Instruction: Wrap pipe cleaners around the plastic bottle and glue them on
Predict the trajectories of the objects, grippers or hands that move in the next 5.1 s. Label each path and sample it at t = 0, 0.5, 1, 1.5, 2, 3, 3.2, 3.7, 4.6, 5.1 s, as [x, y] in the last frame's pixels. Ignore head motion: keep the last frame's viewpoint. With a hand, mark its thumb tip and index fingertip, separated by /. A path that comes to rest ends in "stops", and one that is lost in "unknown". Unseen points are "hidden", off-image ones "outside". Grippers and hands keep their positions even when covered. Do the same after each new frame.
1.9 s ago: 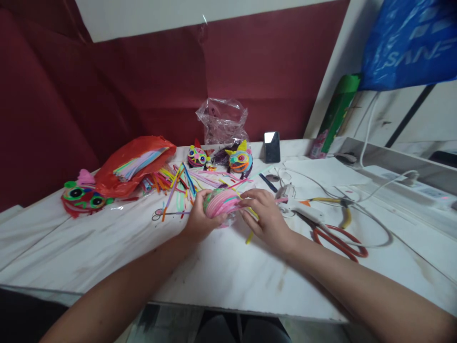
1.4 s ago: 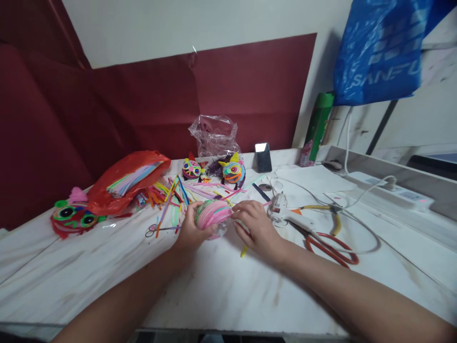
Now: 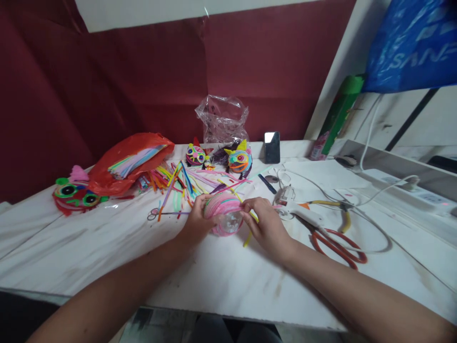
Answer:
left hand: [223, 216]/[212, 199] [224, 217]/[212, 198] [227, 218]/[214, 198] [227, 220]/[214, 195] [230, 222]/[216, 197] [229, 222]/[216, 197] [229, 222]/[216, 198] [224, 217]/[211, 195] [225, 218]/[214, 197] [217, 209]/[207, 192]
right hand: [243, 212]/[243, 215] [239, 215]/[239, 217] [240, 214]/[242, 219] [240, 216]/[240, 218] [240, 215]/[241, 220] [239, 215]/[240, 219] [240, 215]/[240, 219] [241, 213]/[241, 219] [253, 211]/[250, 218] [266, 195]/[265, 201]

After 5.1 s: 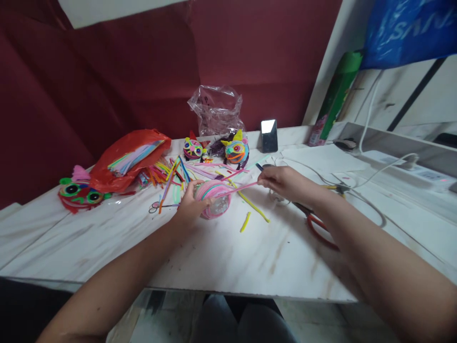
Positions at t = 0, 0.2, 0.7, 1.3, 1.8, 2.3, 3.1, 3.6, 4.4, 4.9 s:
right hand: [260, 181]/[260, 187] [266, 177]/[261, 180] [254, 171]/[257, 178] [255, 172]/[261, 179] [263, 159]/[269, 169] [253, 169]/[256, 175] [256, 182]/[258, 186] [255, 173]/[265, 179] [256, 169]/[260, 178] [232, 201]/[228, 199]

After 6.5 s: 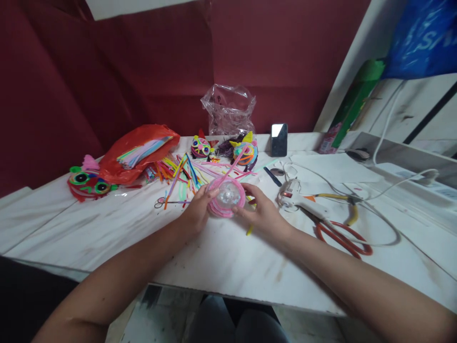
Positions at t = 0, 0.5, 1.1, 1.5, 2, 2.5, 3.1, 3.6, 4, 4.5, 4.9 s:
plastic bottle wrapped in pink pipe cleaners: [226, 196] [226, 196] [219, 191] [222, 193] [217, 188] stops
white hot glue gun: [293, 196] [291, 195] [289, 193] [301, 183] [271, 204] [269, 213] [272, 212] [275, 208] [275, 206] [270, 208] [273, 203]
left hand: [219, 189]/[220, 184] [217, 190]/[218, 182] [214, 187]/[214, 178] [218, 195]/[213, 178] [220, 197]/[207, 176] [224, 201]/[208, 176] [223, 202]/[207, 174] unknown
right hand: [233, 208]/[238, 186] [267, 175]/[267, 176] [301, 205]/[303, 202] [300, 195]/[301, 190] [266, 215]/[255, 213] [264, 226]/[254, 226] [266, 226]/[259, 227] [271, 221]/[263, 225] [274, 218]/[264, 227] [272, 218]/[263, 226] [274, 215]/[266, 225]

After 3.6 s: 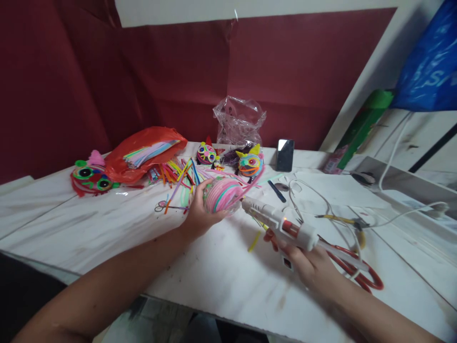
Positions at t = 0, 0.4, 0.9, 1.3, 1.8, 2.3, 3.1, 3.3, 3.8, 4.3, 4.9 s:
white hot glue gun: [281, 225] [281, 223] [278, 225] [281, 220] [279, 222] [281, 221] [281, 222] [282, 221] [270, 231] [272, 228] [277, 225]
right hand: [279, 239]/[269, 242] [282, 236]/[270, 245] [281, 237]/[269, 243] [283, 234]/[272, 243] [283, 238]/[275, 248] [285, 234]/[278, 246] [284, 236]/[274, 244] [284, 234]/[273, 242] [280, 246]/[271, 254] [280, 246]/[275, 257] [283, 239]/[277, 250]

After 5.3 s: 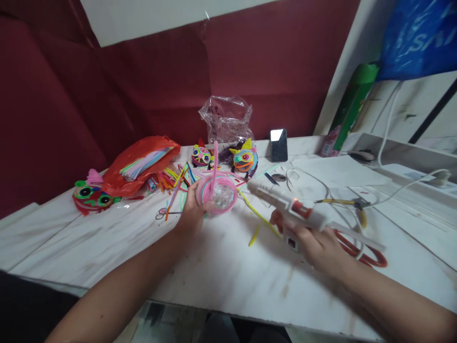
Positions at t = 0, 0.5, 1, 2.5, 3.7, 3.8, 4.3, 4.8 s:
plastic bottle wrapped in pink pipe cleaners: [217, 194] [219, 197] [219, 206] [225, 208] stops
white hot glue gun: [291, 209] [277, 203] hidden [286, 215] stops
left hand: [214, 203]/[204, 181] [215, 200]/[209, 182] [227, 215]/[215, 189] [231, 217]/[218, 192] [232, 219]/[216, 190] [232, 219]/[217, 191] [227, 212]/[215, 192] [229, 215]/[216, 190]
right hand: [286, 217]/[276, 222] [287, 215]/[287, 212] [241, 209]/[231, 202] [241, 211]/[243, 212] [241, 213]/[244, 218] stops

